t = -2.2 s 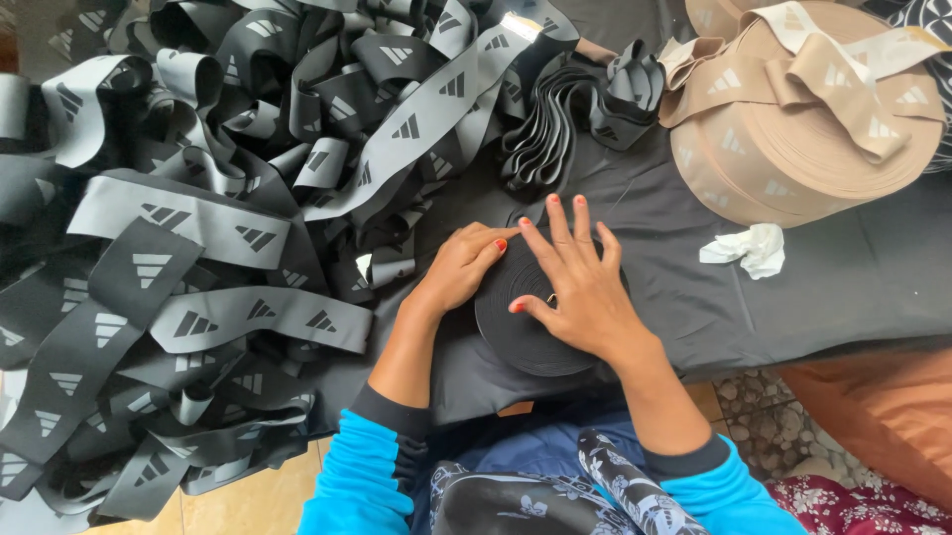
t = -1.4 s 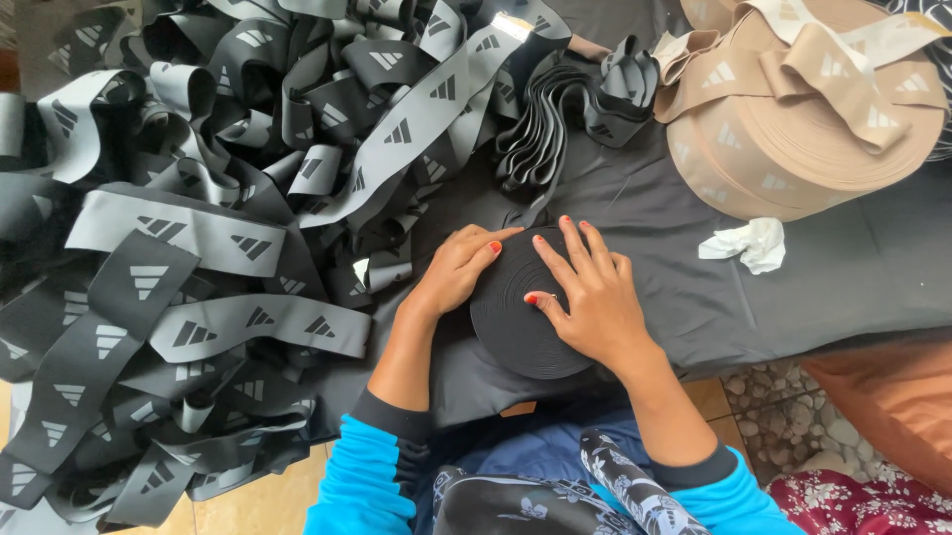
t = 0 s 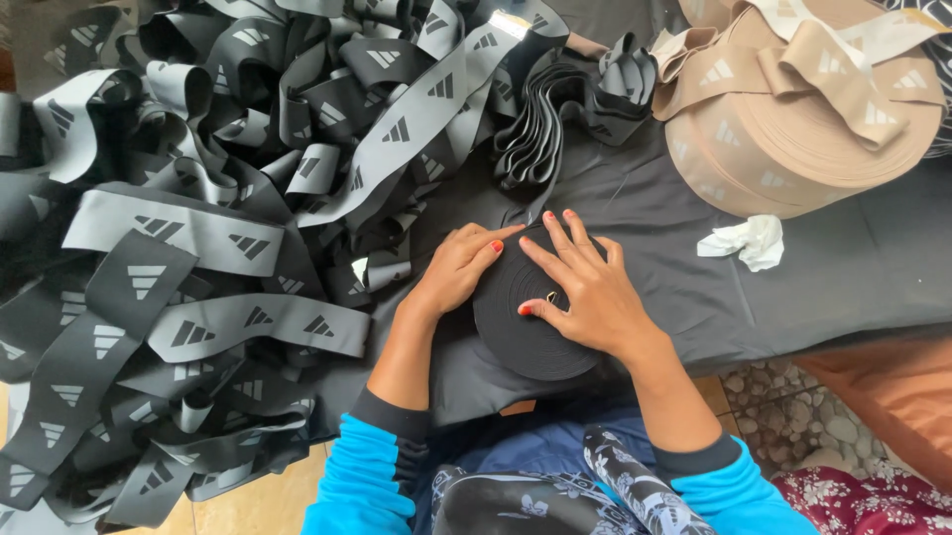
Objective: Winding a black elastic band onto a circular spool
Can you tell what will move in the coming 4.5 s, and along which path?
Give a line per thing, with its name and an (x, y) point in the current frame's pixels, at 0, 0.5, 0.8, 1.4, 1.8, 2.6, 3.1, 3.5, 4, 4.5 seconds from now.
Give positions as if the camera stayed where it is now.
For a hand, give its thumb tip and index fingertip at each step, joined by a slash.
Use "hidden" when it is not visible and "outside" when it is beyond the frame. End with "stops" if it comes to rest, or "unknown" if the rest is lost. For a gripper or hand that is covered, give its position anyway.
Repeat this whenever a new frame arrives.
left hand: (498, 246)/(517, 228) (499, 246)/(520, 229) (496, 245)/(515, 227) (498, 248)/(517, 229) (497, 244)/(516, 227) (497, 243)/(516, 222) (506, 226)/(518, 227) stops
right hand: (520, 307)/(522, 240) (513, 299)/(541, 230) (517, 298)/(537, 236) (496, 300)/(506, 237) (520, 293)/(540, 233) (522, 296)/(543, 239) (522, 302)/(533, 232) (527, 287)/(544, 229) (530, 282)/(559, 228) (526, 287)/(541, 221)

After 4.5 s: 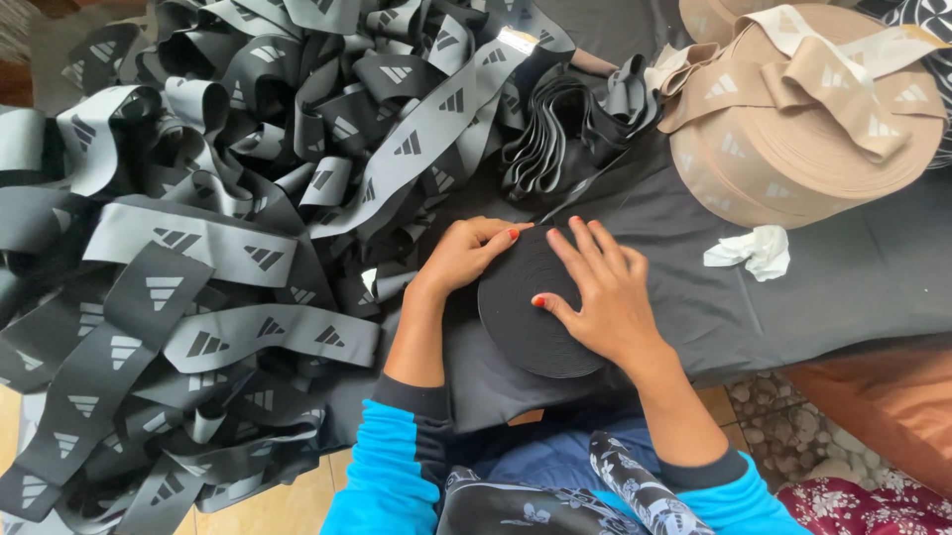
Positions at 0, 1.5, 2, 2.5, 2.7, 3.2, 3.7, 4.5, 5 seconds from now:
right hand: (536, 297)/(550, 232) (529, 323)/(531, 256) (521, 300)/(543, 239) (527, 313)/(529, 256) (527, 317)/(533, 247) (524, 308)/(549, 248) (521, 321)/(525, 254) (519, 323)/(524, 257) (521, 306)/(542, 245)

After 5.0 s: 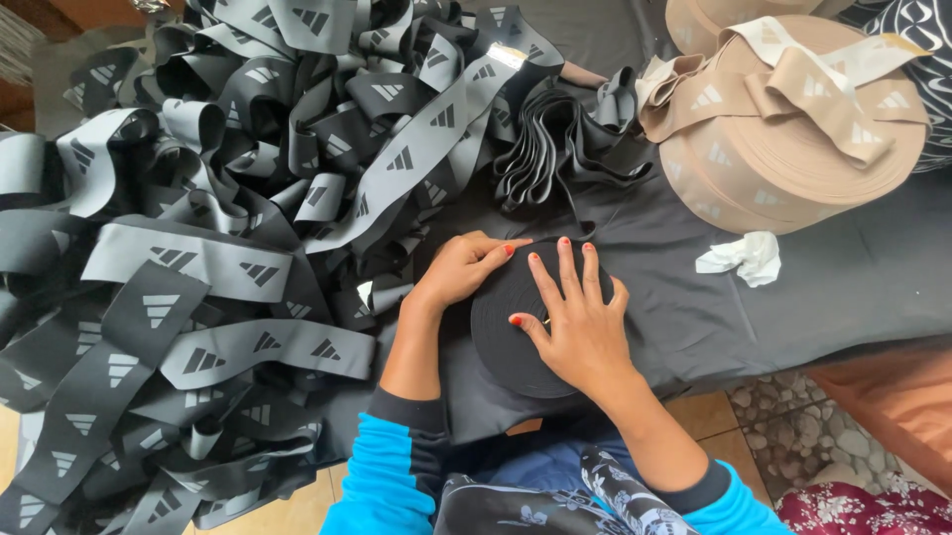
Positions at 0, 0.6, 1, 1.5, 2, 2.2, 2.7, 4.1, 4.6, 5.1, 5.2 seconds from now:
left hand: (511, 253)/(525, 241) (508, 251)/(524, 245) (504, 244)/(508, 264) (507, 255)/(521, 228) (516, 252)/(528, 240) stops
right hand: (513, 316)/(532, 255) (517, 326)/(529, 243) (508, 293)/(538, 231) (497, 308)/(509, 248) (509, 294)/(536, 233) (513, 299)/(534, 236) (522, 316)/(539, 254) (524, 304)/(549, 218) (527, 308)/(557, 252) (529, 320)/(531, 255) (522, 320)/(533, 242)

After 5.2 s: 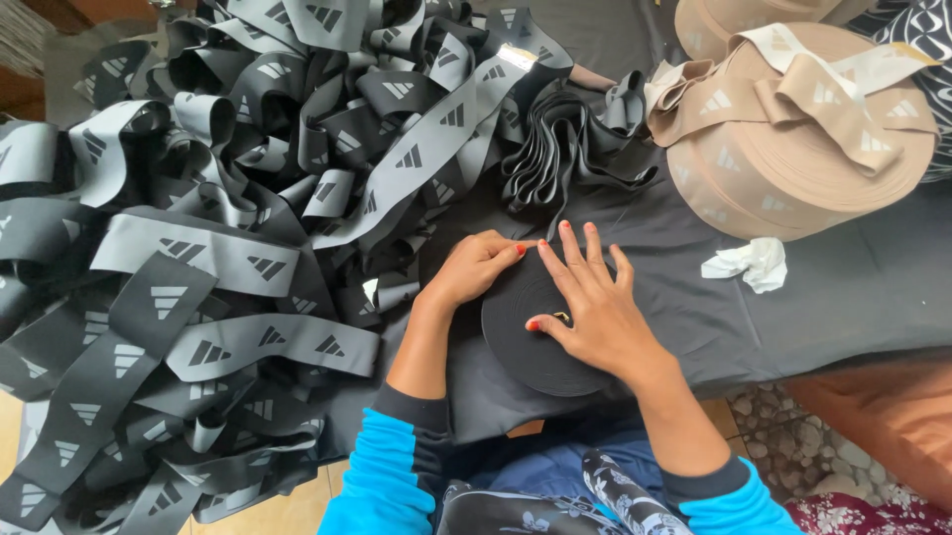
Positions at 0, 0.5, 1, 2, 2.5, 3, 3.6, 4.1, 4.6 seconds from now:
right hand: (528, 321)/(541, 244) (523, 317)/(549, 255) (528, 334)/(533, 258) (514, 310)/(541, 244) (519, 305)/(539, 238) (525, 321)/(545, 261) (527, 327)/(551, 251) (526, 318)/(549, 247) (520, 295)/(548, 230)

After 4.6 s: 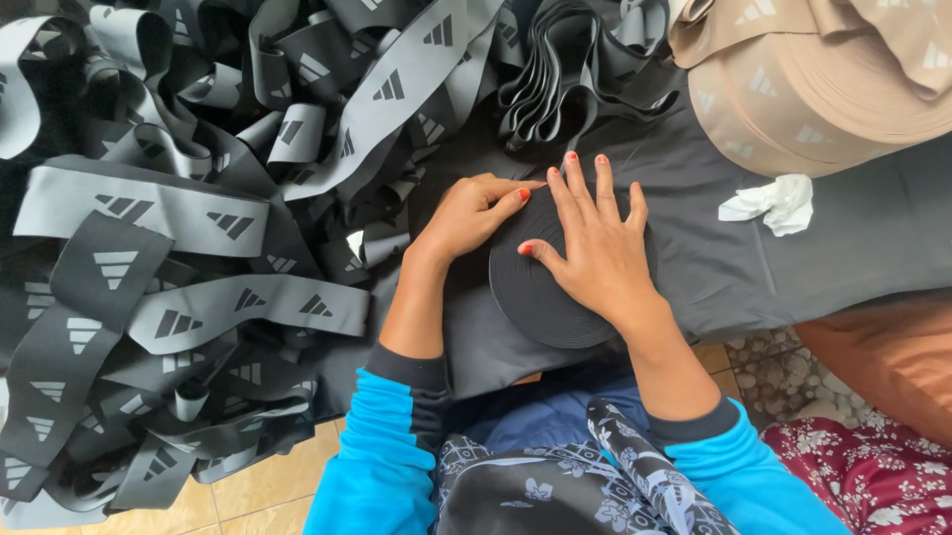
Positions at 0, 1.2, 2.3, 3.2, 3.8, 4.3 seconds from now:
right hand: (524, 245)/(555, 171) (525, 257)/(555, 177) (534, 261)/(576, 188) (516, 264)/(535, 188) (530, 276)/(555, 203) (538, 279)/(564, 214)

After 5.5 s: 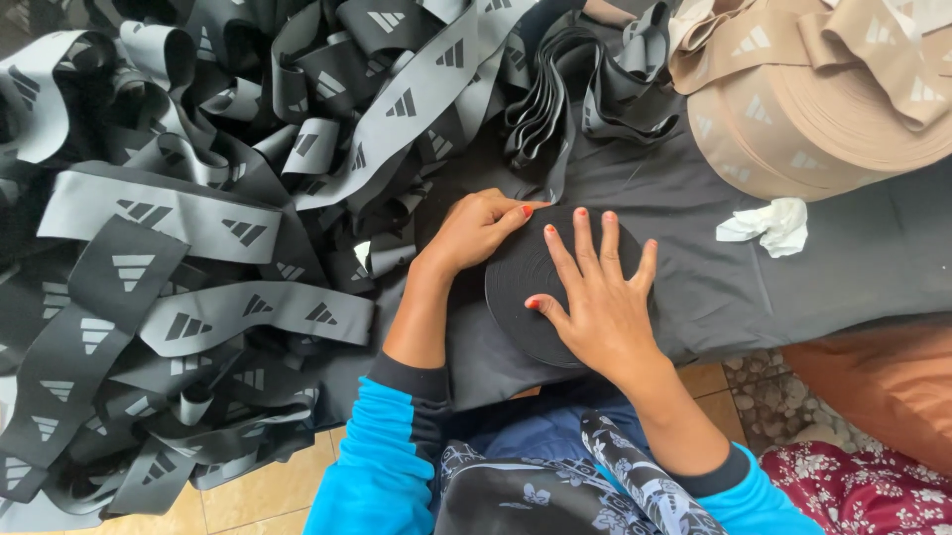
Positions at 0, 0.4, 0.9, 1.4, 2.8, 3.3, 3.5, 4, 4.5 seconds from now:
right hand: (530, 301)/(551, 229) (527, 304)/(545, 227) (527, 273)/(546, 204) (540, 287)/(572, 225) (538, 288)/(540, 218) (538, 270)/(573, 202) (540, 277)/(567, 218) (540, 291)/(541, 224) (532, 269)/(556, 205)

